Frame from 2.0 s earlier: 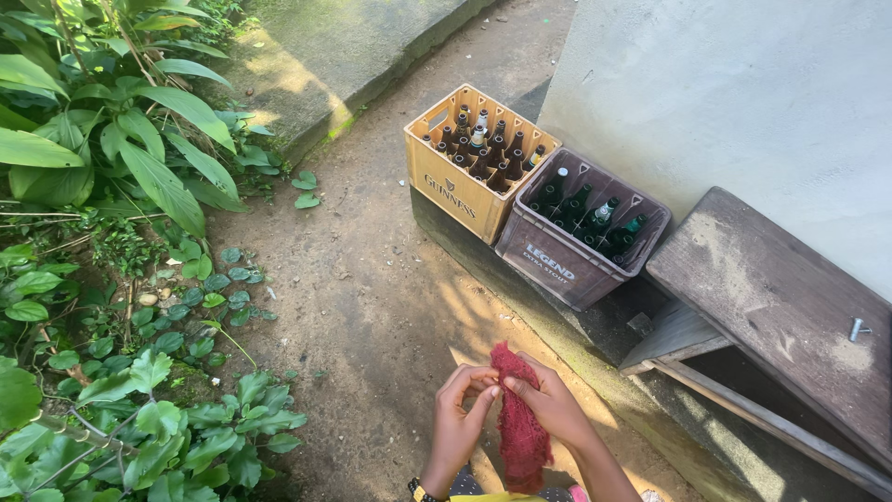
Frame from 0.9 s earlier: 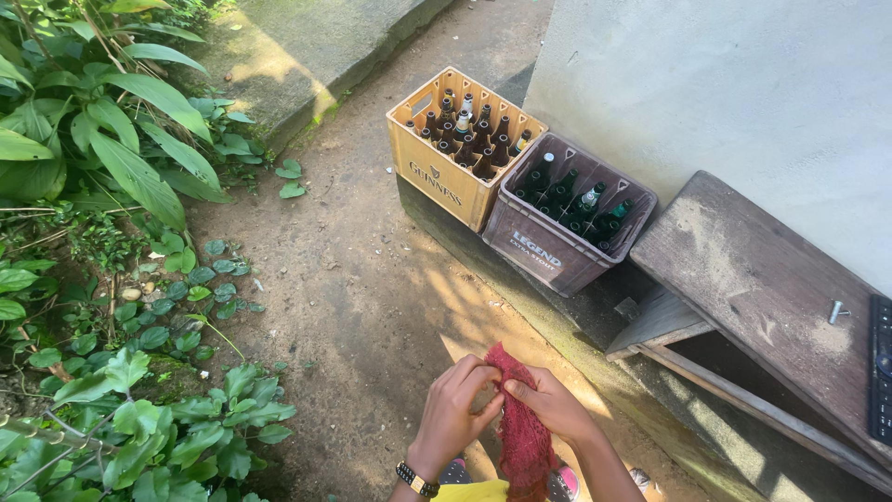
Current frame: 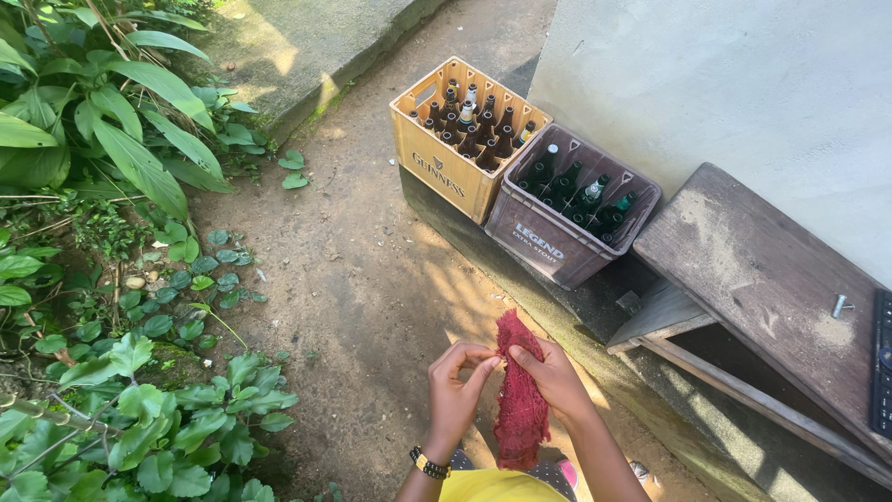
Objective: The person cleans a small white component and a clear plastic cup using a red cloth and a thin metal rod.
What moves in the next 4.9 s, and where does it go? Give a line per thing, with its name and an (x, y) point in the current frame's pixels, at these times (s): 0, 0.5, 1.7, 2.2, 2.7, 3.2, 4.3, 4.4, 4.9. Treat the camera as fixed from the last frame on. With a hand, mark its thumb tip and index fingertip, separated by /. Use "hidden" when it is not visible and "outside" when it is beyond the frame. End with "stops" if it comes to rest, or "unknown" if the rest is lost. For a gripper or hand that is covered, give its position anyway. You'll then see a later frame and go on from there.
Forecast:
red cloth: (520, 393) (507, 390) (551, 403) (544, 393) (520, 380) (473, 344) (488, 332) (489, 332) (497, 322)
small thin screw: (502, 363) hidden (535, 361) (524, 363) (492, 347) hidden hidden hidden hidden
left hand: (497, 360)/(492, 356) (492, 357)/(490, 343) (533, 363)/(527, 357) (519, 366)/(515, 358) (482, 348)/(480, 343) (455, 315)/(453, 309) (485, 310)/(492, 308) (488, 311)/(495, 307) (486, 299)/(487, 298)
right hand: (514, 349)/(505, 350) (516, 341)/(504, 341) (563, 350)/(543, 353) (547, 344)/(531, 348) (524, 342)/(519, 320) (477, 317)/(484, 301) (486, 316)/(496, 288) (484, 317)/(495, 290) (505, 312)/(505, 299)

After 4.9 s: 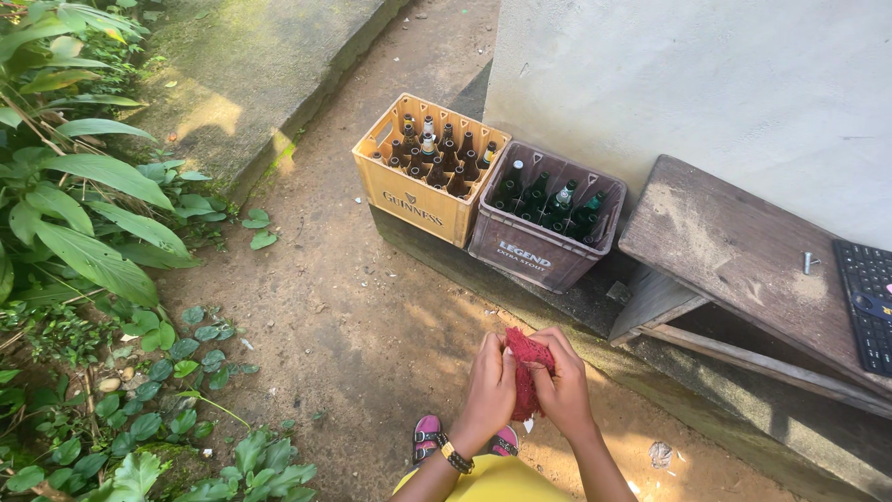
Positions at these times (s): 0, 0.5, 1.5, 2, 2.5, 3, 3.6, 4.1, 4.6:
red cloth: (525, 371) (556, 361) (542, 406) (563, 368) (532, 376) (542, 368) (530, 398) (526, 375) (549, 374)
left hand: (508, 347)/(508, 345) (487, 336)/(493, 350) (535, 364)/(526, 364) (483, 335)/(483, 335) (520, 344)/(519, 353) (516, 342)/(515, 348) (525, 349)/(516, 352) (504, 340)/(505, 337) (504, 353)/(505, 348)
right hand: (531, 358)/(528, 345) (552, 348)/(552, 327) (545, 371)/(540, 342) (574, 334)/(567, 322) (535, 358)/(540, 343) (548, 343)/(553, 317) (531, 355)/(524, 332) (528, 339)/(523, 334) (559, 338)/(576, 330)

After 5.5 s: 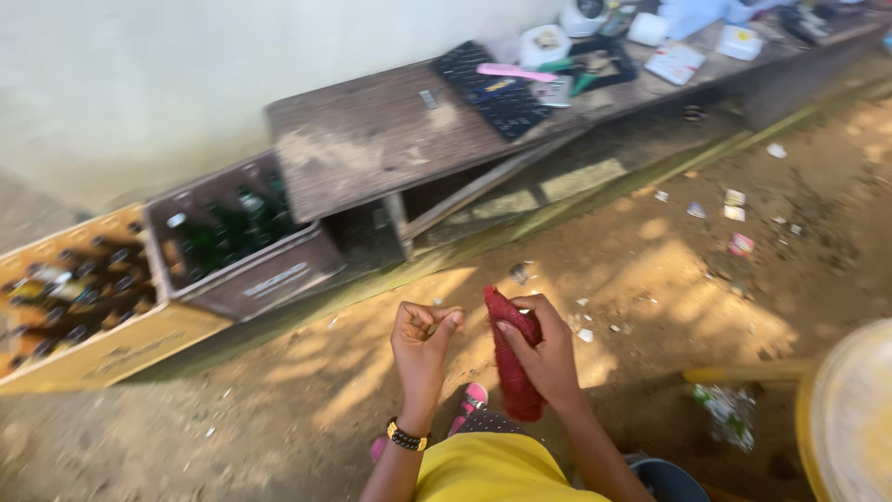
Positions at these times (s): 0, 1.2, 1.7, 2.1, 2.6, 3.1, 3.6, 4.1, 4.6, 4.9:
red cloth: (514, 357) (820, 340) (885, 325) outside outside outside outside outside outside (865, 330)
small thin screw: (466, 312) hidden hidden outside outside hidden hidden hidden hidden hidden
left hand: (454, 317)/(433, 323) (803, 314)/(802, 314) (868, 308)/(868, 310) outside outside outside outside outside outside outside
right hand: (501, 325)/(509, 308) (829, 323)/(848, 313) outside outside outside outside outside outside outside (879, 290)/(867, 292)

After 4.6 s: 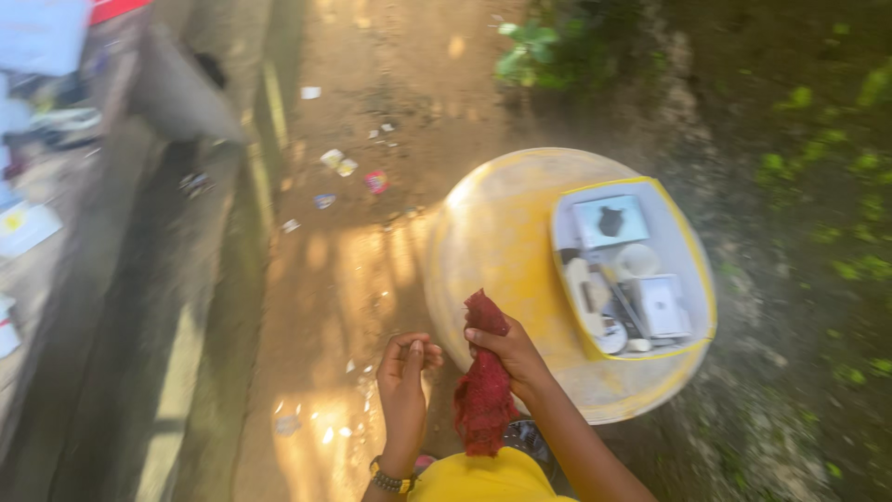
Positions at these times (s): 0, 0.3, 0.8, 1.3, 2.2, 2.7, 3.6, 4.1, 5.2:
red cloth: (484, 376) (394, 477) outside outside outside outside outside outside outside
left hand: (418, 345)/(430, 346) (302, 465)/(309, 460) outside outside outside outside outside outside outside
right hand: (468, 334)/(469, 318) (363, 434)/(371, 417) outside outside outside outside outside outside outside

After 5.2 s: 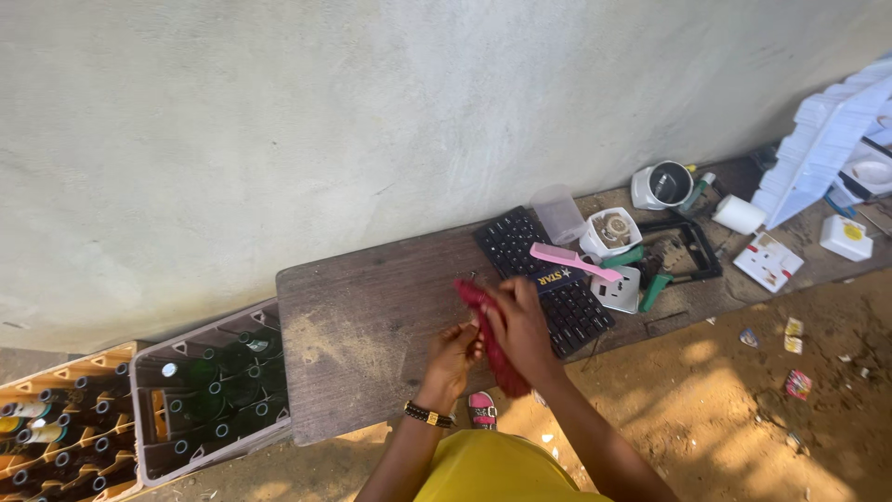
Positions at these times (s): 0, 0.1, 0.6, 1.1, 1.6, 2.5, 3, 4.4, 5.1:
red cloth: (495, 339) (509, 309) (491, 358) (472, 346) (426, 377) (497, 364) (623, 428) outside outside
silver metal bolt: (479, 314) (480, 316) (468, 321) (454, 327) hidden hidden (524, 375) outside outside
left hand: (474, 324)/(478, 327) (466, 326)/(472, 329) (478, 330)/(491, 325) (437, 323)/(450, 346) (396, 344)/(420, 347) (491, 334)/(494, 328) (515, 379)/(504, 396) outside outside
right hand: (490, 305)/(492, 286) (506, 283)/(512, 266) (485, 324)/(485, 306) (484, 295)/(472, 294) (408, 349)/(397, 336) (504, 330)/(488, 320) (672, 414)/(653, 400) outside outside

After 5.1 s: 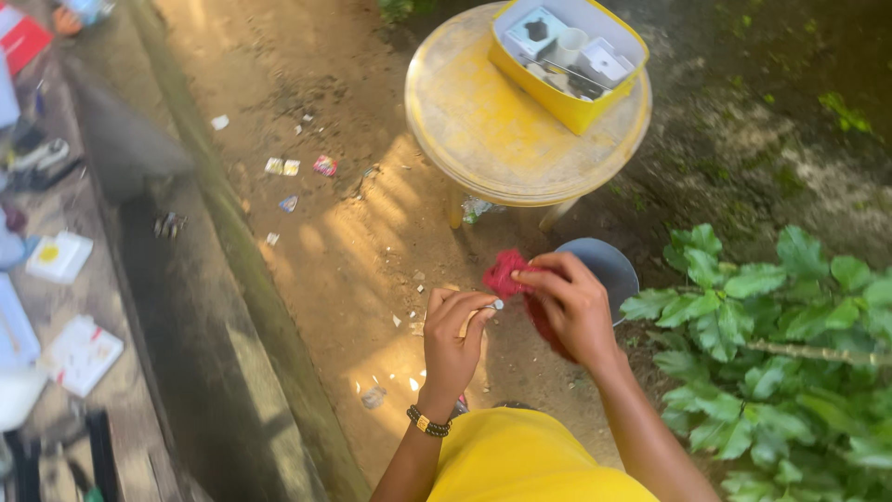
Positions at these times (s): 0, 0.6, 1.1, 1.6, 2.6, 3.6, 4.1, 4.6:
red cloth: (530, 297) (533, 237) (571, 146) (584, 93) (578, 39) (558, 90) (530, 144) (467, 237)
silver metal bolt: (492, 305) (495, 216) (513, 131) (510, 53) hidden hidden hidden hidden
left hand: (488, 312)/(490, 302) (490, 223)/(491, 213) (513, 129)/(514, 121) (510, 47)/(509, 47) outside (522, 41)/(532, 44) (450, 134)/(457, 130) (393, 256)/(397, 244)
right hand: (529, 295)/(520, 278) (528, 214)/(526, 192) (567, 123)/(570, 103) (586, 76)/(591, 63) (578, 26)/(582, 18) (561, 62)/(562, 52) (518, 121)/(512, 109) (445, 213)/(432, 203)

